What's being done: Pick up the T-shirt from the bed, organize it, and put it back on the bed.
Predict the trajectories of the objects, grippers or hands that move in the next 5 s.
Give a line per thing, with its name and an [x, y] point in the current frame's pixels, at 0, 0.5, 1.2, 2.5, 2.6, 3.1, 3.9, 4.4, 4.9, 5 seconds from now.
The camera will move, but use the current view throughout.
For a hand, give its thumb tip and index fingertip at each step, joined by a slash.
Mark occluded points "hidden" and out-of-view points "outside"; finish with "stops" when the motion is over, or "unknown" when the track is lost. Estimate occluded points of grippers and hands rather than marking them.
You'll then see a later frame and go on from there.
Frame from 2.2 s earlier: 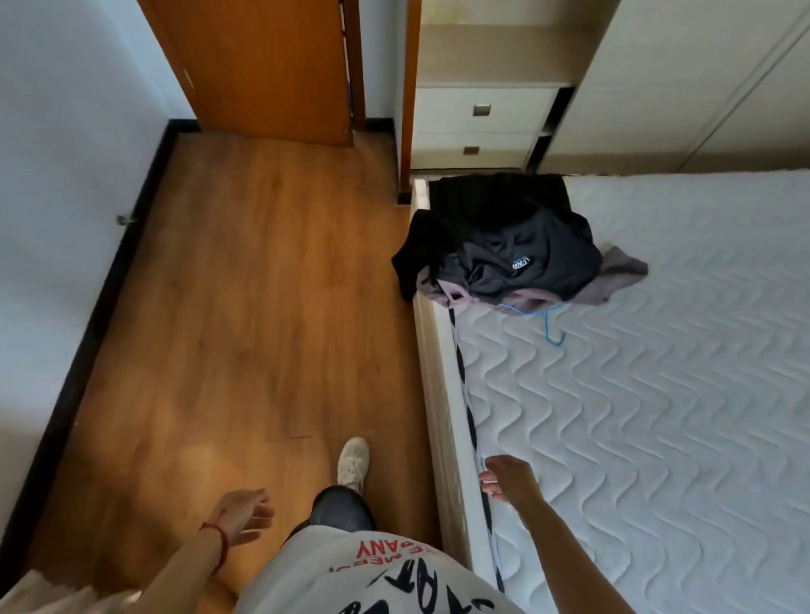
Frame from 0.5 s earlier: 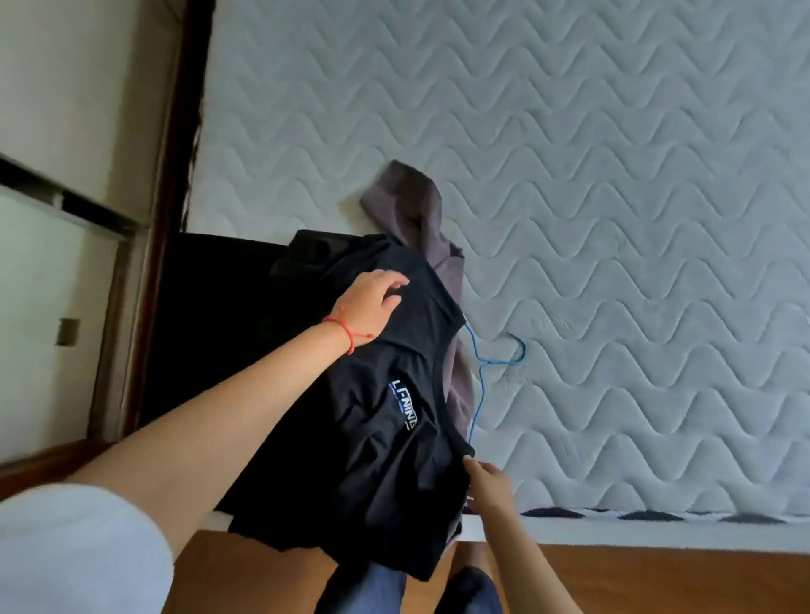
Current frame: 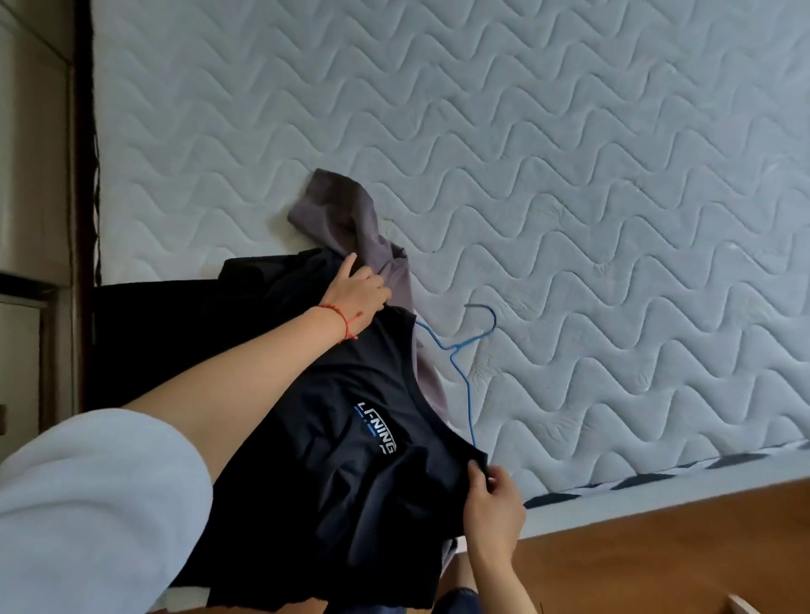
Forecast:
black Li-Ning T-shirt on blue hanger: [335, 449] [272, 528] hidden hidden hidden hidden outside [634, 301] [553, 287] [545, 284]
left hand: [376, 296]/[382, 293] [259, 239]/[267, 236] unknown
right hand: [475, 461]/[469, 478] [531, 456]/[523, 476] unknown

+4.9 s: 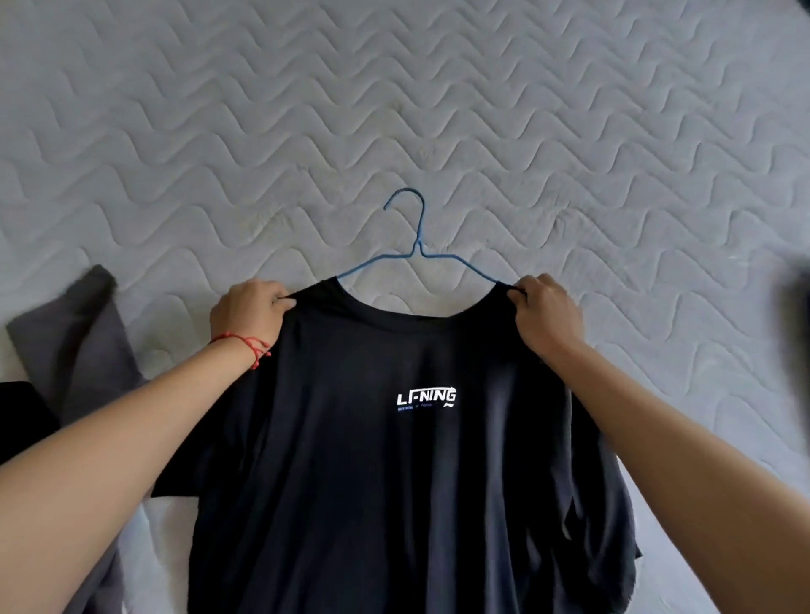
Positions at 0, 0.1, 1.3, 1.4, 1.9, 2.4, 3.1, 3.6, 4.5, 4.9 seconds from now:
black Li-Ning T-shirt on blue hanger: [399, 481] [397, 468] [413, 437] [413, 447] [414, 456] [427, 515] [425, 514] [426, 524] [431, 570] [424, 554]
left hand: [289, 293]/[286, 299] [288, 287]/[281, 292] [426, 537]/[396, 495] [424, 567]/[397, 507] [412, 571]/[386, 512] outside/[290, 605] outside outside outside [154, 547]/[156, 546]
right hand: [514, 285]/[516, 291] [504, 282]/[509, 285] [551, 410]/[595, 388] [541, 431]/[581, 401] [702, 365]/[698, 381] [607, 536]/[606, 591] outside outside [629, 575]/[645, 567] [624, 533]/[647, 515]

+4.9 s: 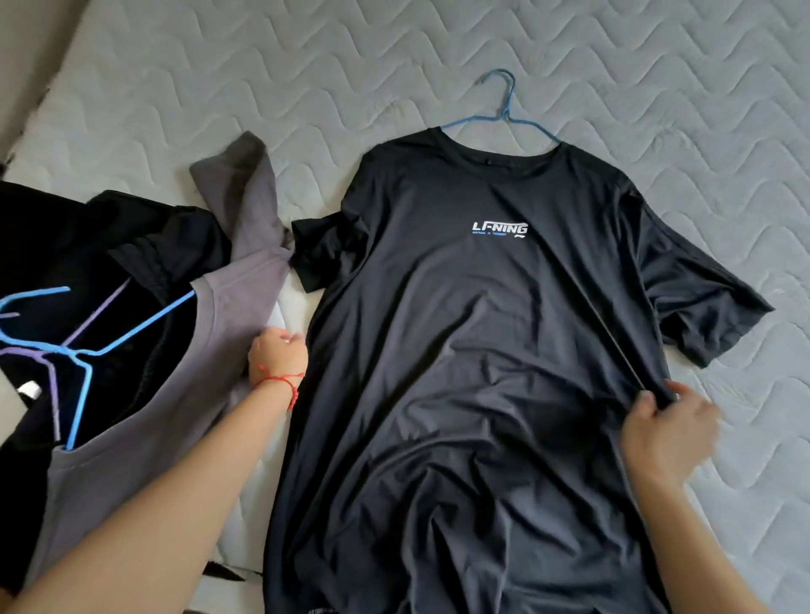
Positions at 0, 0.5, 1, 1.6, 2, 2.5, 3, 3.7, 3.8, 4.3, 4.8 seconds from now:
black Li-Ning T-shirt on blue hanger: [481, 380] [487, 340] [476, 327] [471, 325] [470, 335] [468, 336] [475, 344] [486, 344] [486, 345] [493, 349] [488, 384]
left hand: [290, 337]/[287, 341] [339, 235]/[320, 220] [272, 208]/[264, 217] [280, 221]/[291, 216] [245, 197]/[233, 213] [213, 199]/[198, 175] [388, 256]/[358, 222] [439, 320]/[431, 282] [439, 319]/[432, 282] [427, 329]/[418, 294] [440, 463]/[422, 422]
right hand: [649, 397]/[673, 390] [462, 328]/[482, 306] [464, 328]/[483, 308] [464, 327]/[482, 307] [463, 328]/[482, 308] [463, 328]/[482, 308] [484, 297]/[495, 283] [670, 234]/[685, 219] [668, 229]/[681, 219] [512, 333]/[516, 299] [519, 470]/[524, 427]

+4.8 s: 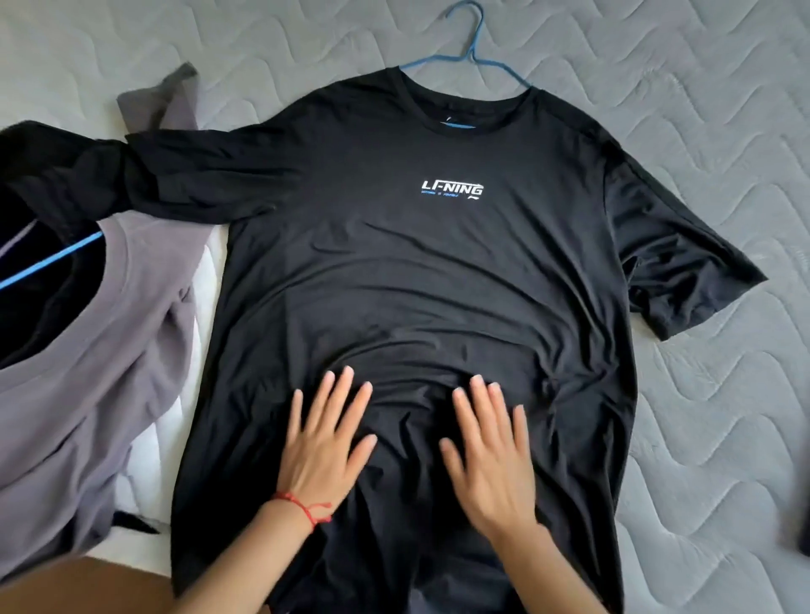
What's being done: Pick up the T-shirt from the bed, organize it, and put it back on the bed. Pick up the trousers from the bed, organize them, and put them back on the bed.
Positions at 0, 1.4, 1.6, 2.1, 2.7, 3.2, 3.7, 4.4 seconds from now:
black Li-Ning T-shirt on blue hanger: [418, 342] [379, 422] stops
black drawstring trousers on purple hanger: [44, 228] [44, 228] [6, 299] outside outside hidden hidden hidden
mauve-grey T-shirt on blue hanger: [108, 367] [108, 367] [140, 350] [179, 410] [174, 274] stops
left hand: [370, 425]/[359, 383] outside outside outside unknown
right hand: [452, 436]/[465, 392] outside outside/[19, 340] [24, 376]/[38, 355] unknown

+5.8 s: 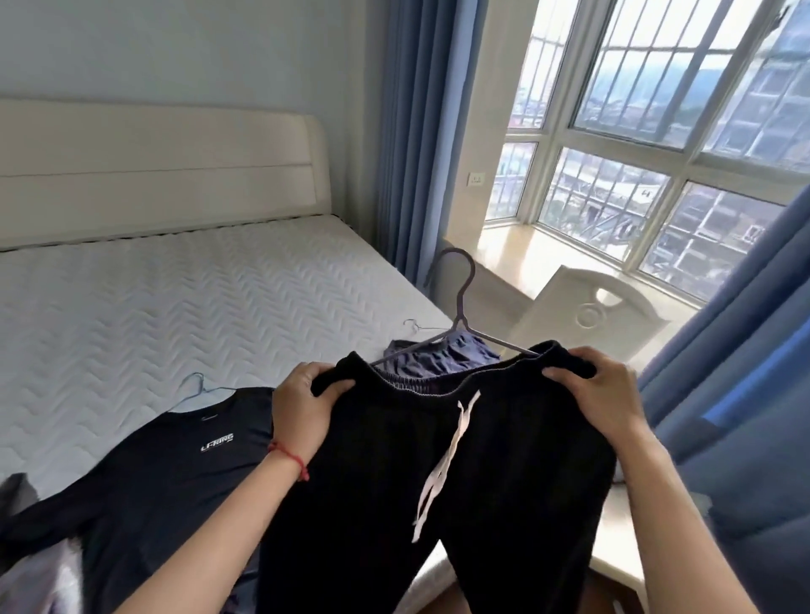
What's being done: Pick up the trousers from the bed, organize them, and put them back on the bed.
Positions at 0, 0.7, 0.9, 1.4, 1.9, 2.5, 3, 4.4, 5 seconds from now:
black drawstring trousers on purple hanger: [437, 506] [432, 403] [418, 390] [369, 379] [363, 408] [361, 429] [366, 449] [372, 423] [373, 425]
left hand: [350, 376]/[340, 370] [361, 318]/[347, 315] [347, 308]/[335, 304] [304, 288]/[293, 287] [297, 338]/[289, 338] [314, 369]/[303, 362] [326, 380]/[313, 369] [306, 573]/[312, 586] [369, 510]/[360, 510]
right hand: [542, 366]/[552, 356] [465, 286]/[469, 279] [446, 280]/[448, 276] [399, 269]/[400, 268] [379, 320]/[379, 317] [362, 344]/[364, 336] [357, 373]/[353, 359] [388, 513]/[398, 535] [425, 469]/[422, 473]

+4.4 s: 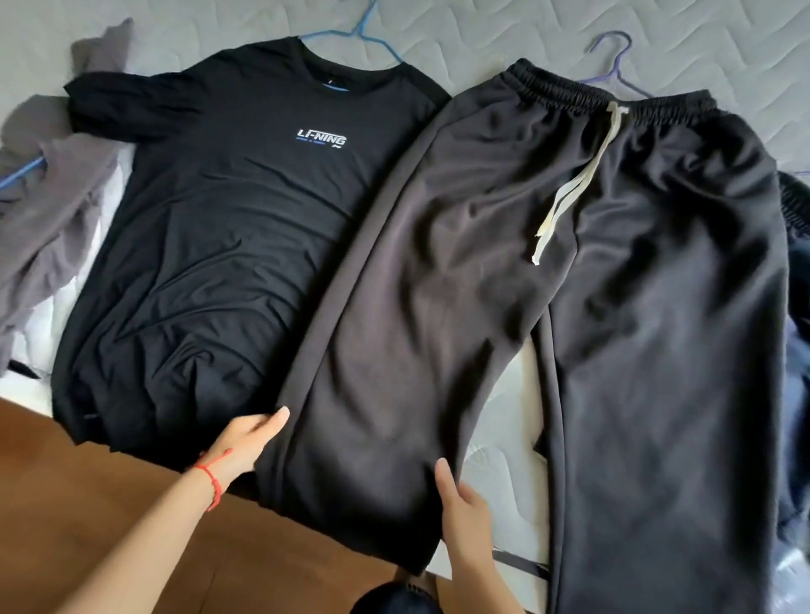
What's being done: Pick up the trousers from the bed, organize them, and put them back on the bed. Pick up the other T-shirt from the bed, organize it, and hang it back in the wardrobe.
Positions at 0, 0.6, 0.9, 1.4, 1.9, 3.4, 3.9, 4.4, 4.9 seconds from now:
black drawstring trousers on purple hanger: [544, 304] [541, 310] [537, 311] [534, 316] [521, 315] [477, 270] stops
mauve-grey T-shirt on blue hanger: [51, 215] [51, 215] [51, 215] [51, 215] [51, 215] [51, 215] [51, 215] [51, 215] outside
left hand: [287, 413]/[278, 437] [401, 443]/[394, 423] [559, 426]/[548, 428] [532, 414]/[542, 449] [539, 438]/[534, 461] outside outside outside outside
right hand: [434, 460]/[424, 496] [553, 475]/[542, 471] [714, 517]/[735, 506] [745, 549]/[764, 560] [673, 581]/[679, 586] [127, 572]/[90, 608] [27, 426]/outside outside outside

